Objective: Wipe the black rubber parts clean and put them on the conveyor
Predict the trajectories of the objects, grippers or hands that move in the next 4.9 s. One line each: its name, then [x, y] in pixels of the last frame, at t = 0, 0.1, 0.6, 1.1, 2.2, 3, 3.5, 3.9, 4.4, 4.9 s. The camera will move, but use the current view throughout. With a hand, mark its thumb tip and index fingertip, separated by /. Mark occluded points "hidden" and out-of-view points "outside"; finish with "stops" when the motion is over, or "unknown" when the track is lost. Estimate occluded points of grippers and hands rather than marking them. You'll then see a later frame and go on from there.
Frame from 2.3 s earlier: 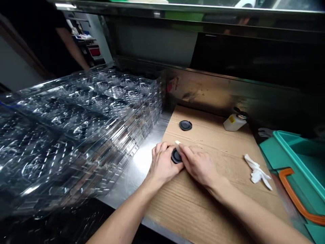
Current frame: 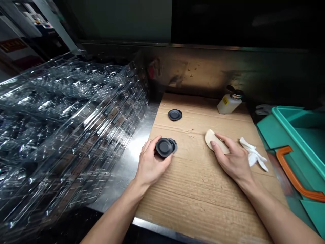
black round rubber cap: [164, 147] [165, 147] [148, 137] [146, 138] [168, 146] [167, 155] [217, 145] [207, 136] [202, 138] [202, 138]
cream half-round sponge: [213, 140] [213, 140] [213, 141] [212, 142] [217, 140] [228, 145] stops
white cloth rag: [253, 154] [253, 154] [253, 154] [253, 154] [253, 154] [242, 131] [235, 92] [234, 104] [203, 130] [204, 137]
left hand: [170, 154]/[163, 137] [171, 155]/[163, 137] [141, 137]/[161, 135] [137, 138]/[160, 135] [172, 151]/[167, 139] [177, 157]/[170, 152] [214, 129]/[223, 134] [202, 129]/[211, 126] [200, 133]/[209, 128] [202, 134]/[211, 129]
right hand: [215, 144]/[216, 135] [215, 144]/[216, 135] [213, 145]/[216, 136] [213, 145]/[216, 136] [215, 144]/[215, 135] [256, 131]/[248, 128] [241, 94]/[235, 94] [243, 105]/[234, 102] [207, 138]/[201, 137] [210, 137]/[206, 138]

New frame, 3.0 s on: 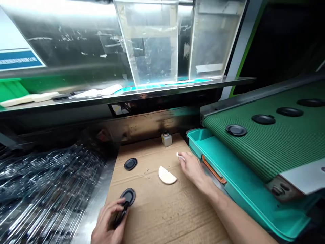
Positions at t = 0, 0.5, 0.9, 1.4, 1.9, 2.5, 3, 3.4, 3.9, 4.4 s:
black round rubber cap: [121, 214] [161, 179] [154, 176] [153, 178] [152, 179] [152, 178] stops
white cloth rag: [180, 157] [167, 132] [162, 144] [153, 170] [154, 176] [155, 173] [153, 177] [151, 180] [152, 176] [175, 163]
left hand: [130, 210]/[124, 210] [154, 168]/[164, 168] [147, 172]/[153, 167] [149, 175]/[154, 168] [150, 175]/[155, 168] [150, 175]/[154, 168] [149, 175]/[154, 167] [148, 175]/[154, 167] [150, 175]/[155, 168] [144, 174]/[150, 168]
right hand: [182, 156]/[179, 155] [168, 135]/[166, 135] [162, 146]/[160, 144] [152, 177]/[150, 178] [155, 176]/[153, 178] [155, 175]/[153, 178] [156, 178]/[154, 181] [154, 181]/[153, 184] [157, 179]/[155, 182] [174, 164]/[173, 166]

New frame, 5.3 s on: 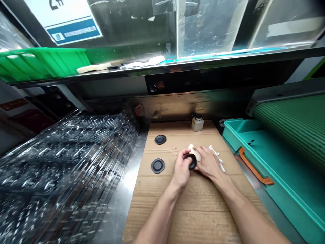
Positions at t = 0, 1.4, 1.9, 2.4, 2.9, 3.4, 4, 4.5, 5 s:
black round rubber cap: outside outside outside outside [184, 151] [184, 153] [182, 154] [182, 152] [179, 153]
cream half-round sponge: [194, 152] [202, 148] [205, 148] [209, 147] [214, 147] [188, 164] [194, 152] [192, 156] [201, 153]
right hand: [193, 158]/[193, 150] [189, 155]/[192, 149] [187, 157]/[190, 153] unknown

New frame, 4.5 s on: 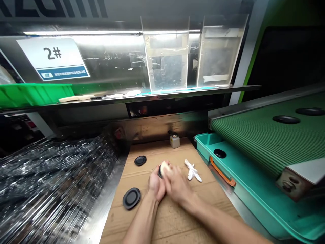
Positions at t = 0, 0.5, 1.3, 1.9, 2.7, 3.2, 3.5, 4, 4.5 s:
black round rubber cap: [162, 171] [160, 173] [164, 173] [166, 173] [159, 172] [166, 172] stops
cream half-round sponge: [165, 168] [176, 166] [169, 181] [170, 164] [174, 171] hidden hidden hidden hidden
left hand: [161, 166]/[166, 161] [156, 166]/[162, 163] [162, 166]/[167, 163] [163, 167]/[171, 162] [152, 167]/[163, 166] [169, 168]/[165, 160] [179, 175]/[159, 156] [185, 178]/[154, 156] [175, 171]/[169, 167]
right hand: [166, 177]/[163, 169] [176, 170]/[175, 161] [168, 176]/[165, 175] [168, 170]/[170, 162] [173, 171]/[176, 165] [175, 172]/[176, 167] [176, 175]/[176, 167] [176, 175]/[175, 167] [175, 171]/[177, 166]

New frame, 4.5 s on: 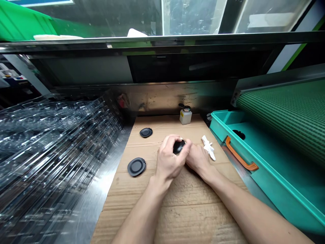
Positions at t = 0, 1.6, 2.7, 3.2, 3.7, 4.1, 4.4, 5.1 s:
black round rubber cap: [178, 146] [139, 167] hidden [133, 173] stops
black round rubber cap: [239, 135] [239, 135] [230, 124] [163, 141] [166, 147] [173, 146] [169, 149] [168, 149]
cream half-round sponge: hidden [184, 145] hidden [185, 143] [175, 149] [178, 144] [170, 148] [171, 146]
left hand: [188, 145]/[180, 140] [143, 179]/[146, 153] [251, 129]/[251, 126] [163, 138]/[168, 130] [162, 139]/[171, 137] [165, 142]/[168, 139] [168, 141]/[177, 138] [169, 142]/[177, 139]

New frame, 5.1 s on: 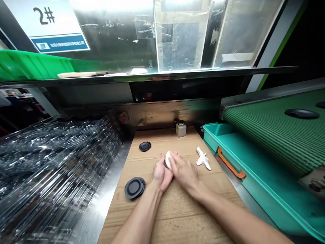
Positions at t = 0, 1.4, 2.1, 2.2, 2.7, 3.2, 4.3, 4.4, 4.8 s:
black round rubber cap: [167, 163] [171, 164] [167, 159] [164, 158] [165, 161] [165, 163] [175, 171] [176, 172] [178, 174]
cream half-round sponge: [169, 159] [175, 156] [185, 151] [181, 156] [180, 158] stops
left hand: [166, 155]/[174, 152] [167, 156]/[175, 154] [160, 154]/[167, 151] [158, 154]/[165, 151] [161, 154]/[173, 155] [162, 156]/[174, 154] [171, 155]/[183, 166] [172, 155]/[184, 168] [175, 155]/[186, 171]
right hand: [173, 157]/[173, 150] [176, 157]/[175, 151] [185, 149]/[185, 146] [183, 153]/[182, 151] [179, 156]/[180, 154] [180, 157]/[180, 154] [177, 165]/[175, 168] [178, 164]/[178, 171] [181, 166]/[181, 173]

